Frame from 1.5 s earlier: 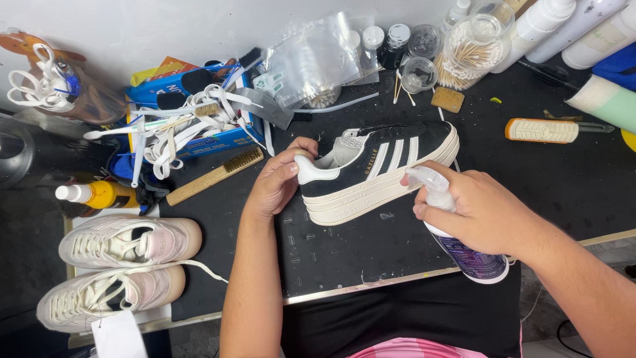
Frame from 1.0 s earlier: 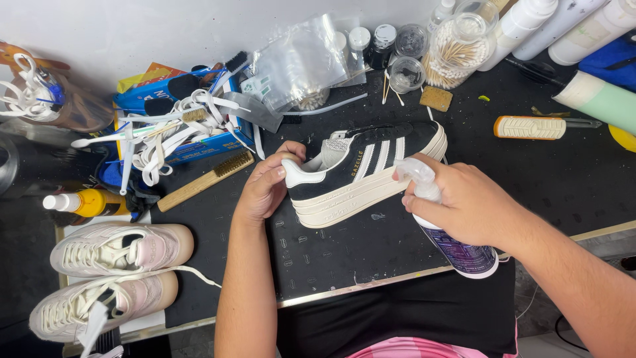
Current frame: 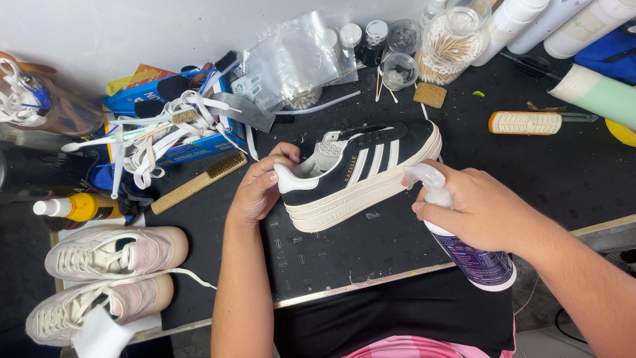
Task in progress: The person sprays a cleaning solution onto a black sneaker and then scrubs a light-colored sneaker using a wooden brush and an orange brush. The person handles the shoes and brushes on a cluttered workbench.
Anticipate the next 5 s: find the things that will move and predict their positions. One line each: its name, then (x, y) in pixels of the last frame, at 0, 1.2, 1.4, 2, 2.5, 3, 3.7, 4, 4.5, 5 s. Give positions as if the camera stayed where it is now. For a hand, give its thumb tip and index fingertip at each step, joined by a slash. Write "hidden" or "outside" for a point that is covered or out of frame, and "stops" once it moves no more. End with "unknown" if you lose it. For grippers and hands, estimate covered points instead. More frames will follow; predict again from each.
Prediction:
black sneaker with white stripes: (358, 172) (363, 183) (365, 184) (368, 192) (381, 190) (377, 190) (363, 185) stops
white spray bottle with blue label: (464, 235) (439, 245) (448, 252) (552, 183) (575, 180) (577, 185) (508, 241) (505, 242) (501, 243) (531, 210)
left hand: (272, 176)/(294, 174) (285, 202)/(297, 200) (287, 201)/(299, 199) (286, 220)/(302, 209) (362, 231)/(364, 206) (368, 213)/(369, 209) (341, 173)/(345, 176) (344, 170)/(346, 173) (345, 170)/(349, 174) (350, 171)/(353, 171)
right hand: (413, 208)/(404, 183) (404, 232)/(387, 203) (402, 238)/(384, 206) (553, 153)/(576, 116) (553, 204)/(604, 154) (514, 207)/(561, 155) (455, 231)/(433, 185) (449, 228)/(436, 187) (446, 233)/(427, 191) (500, 204)/(487, 147)

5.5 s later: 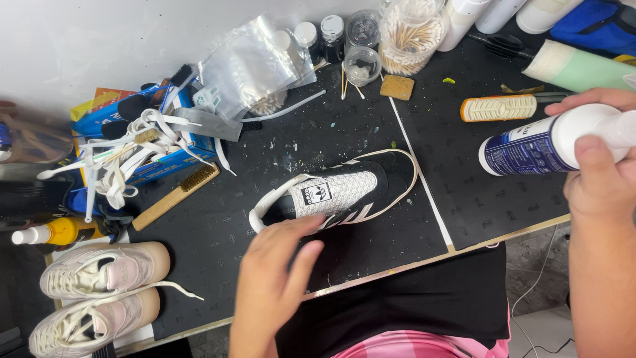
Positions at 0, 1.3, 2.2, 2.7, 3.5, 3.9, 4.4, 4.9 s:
black sneaker with white stripes: (336, 194) (299, 159) (301, 161) (301, 163) (303, 161) (293, 159) (325, 174) (337, 184)
white spray bottle with blue label: (561, 142) (515, 141) stops
left hand: (317, 247)/(315, 222) (255, 207)/(243, 175) (262, 214)/(245, 181) (270, 224)/(246, 183) (262, 224)/(247, 185) (240, 208)/(239, 180) (299, 222)/(256, 180) (285, 216)/(251, 191)
right hand: (572, 144)/(578, 117) (373, 150)/(378, 107) (330, 194)/(387, 113) (332, 179)/(395, 110) (369, 164)/(397, 106) (380, 156)/(357, 112) (423, 105)/(369, 94) (438, 109)/(391, 109)

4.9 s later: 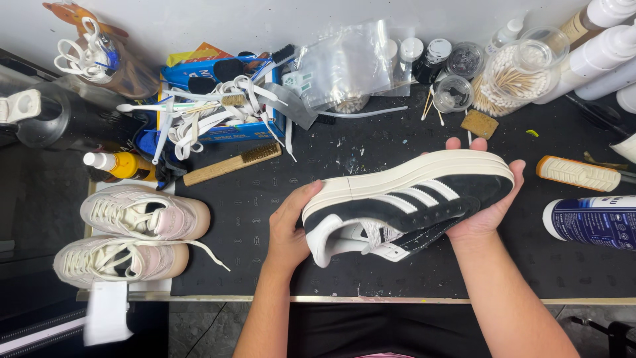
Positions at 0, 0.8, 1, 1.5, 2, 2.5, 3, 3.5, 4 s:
black sneaker with white stripes: (405, 204) (372, 182) (355, 177) (346, 176) (348, 173) (376, 192) (269, 74) outside outside
left hand: (338, 216)/(319, 182) (308, 225)/(297, 172) (282, 213)/(286, 184) (264, 200)/(274, 164) (265, 200)/(276, 166) (318, 258)/(302, 185) (311, 177)/(275, 154) outside outside
right hand: (525, 164)/(477, 148) (503, 164)/(439, 127) (451, 206)/(426, 136) (399, 224)/(404, 155) (403, 222)/(408, 154) (453, 216)/(428, 141) (440, 182)/(402, 153) (426, 178)/(392, 159) (425, 178)/(390, 161)

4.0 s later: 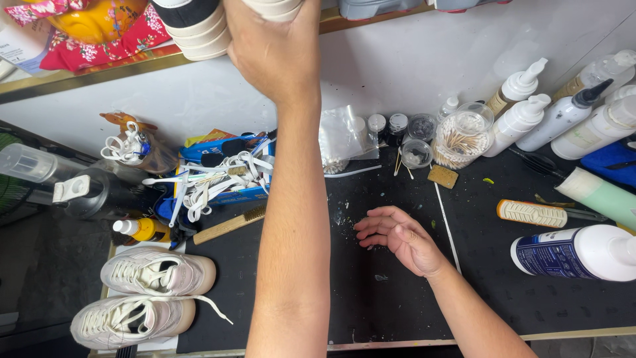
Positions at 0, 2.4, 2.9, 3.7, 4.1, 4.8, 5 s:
black sneaker with white stripes: (273, 8) (299, 3) (267, 34) (159, 86) stops
pair of grey and red Nike sneakers: (412, 8) hidden hidden (444, 150) (377, 251) (441, 37) hidden
left hand: outside (335, 3)/outside (310, 26)/(224, 0) (293, 290)/(296, 285) (335, 282)/(314, 215) (214, 311)/(204, 289) (169, 327)/(153, 315)
right hand: (398, 226)/(370, 213) (383, 28)/(396, 8) unknown

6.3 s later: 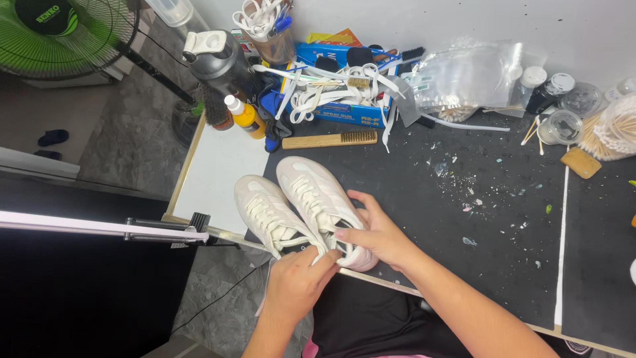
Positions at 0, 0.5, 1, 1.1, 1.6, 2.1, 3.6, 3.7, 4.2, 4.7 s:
wooden brush: (330, 139) (330, 139) (350, 139) (347, 141) (469, 190) (599, 234) (585, 188) (543, 198) (552, 203) (550, 208)
cream and pink sneaker: (324, 211) (465, 226) (445, 237) (445, 237) (445, 237) (449, 233) (431, 207) stops
cream and pink sneaker with paper tag: (276, 223) (291, 206) (309, 201) stops
left hand: (337, 267)/(335, 249) (322, 266)/(316, 236) (368, 156)/(365, 127) (366, 151)/(364, 127) (457, 198)/(465, 172) (453, 273)/(457, 205) (441, 242)/(453, 180) stops
right hand: (345, 233)/(348, 196) (465, 286)/(494, 234) (438, 307)/(435, 268) (443, 310)/(434, 276) (497, 266)/(511, 236) (551, 247)/(566, 226) (526, 208)/(505, 192) (509, 216)/(489, 200) (495, 225)/(489, 206) (492, 229)/(489, 210)

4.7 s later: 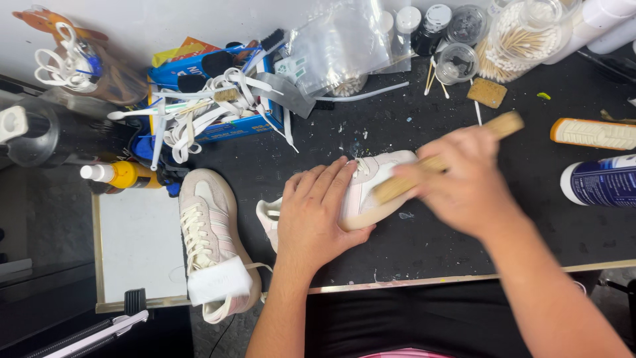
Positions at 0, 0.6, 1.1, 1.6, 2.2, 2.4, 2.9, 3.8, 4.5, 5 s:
wooden brush: (448, 157) (466, 141) (444, 161) (431, 168) (449, 151) (442, 163) (480, 182) (464, 182) (464, 182) (482, 174)
left hand: (367, 229)/(352, 163) (367, 231)/(352, 163) (367, 230)/(353, 162) (367, 230)/(352, 161) (367, 231)/(350, 161) (363, 232)/(350, 161) (367, 233)/(352, 164) (372, 224)/(337, 172) (371, 218)/(343, 170) (345, 227)/(349, 168)
right hand: (410, 194)/(399, 178) (416, 178)/(405, 164) (406, 193)/(395, 179) (399, 200)/(386, 183) (398, 205)/(384, 186) (410, 198)/(396, 182) (419, 199)/(421, 171) (402, 210)/(382, 179) (398, 229)/(372, 208) (458, 181)/(454, 153)

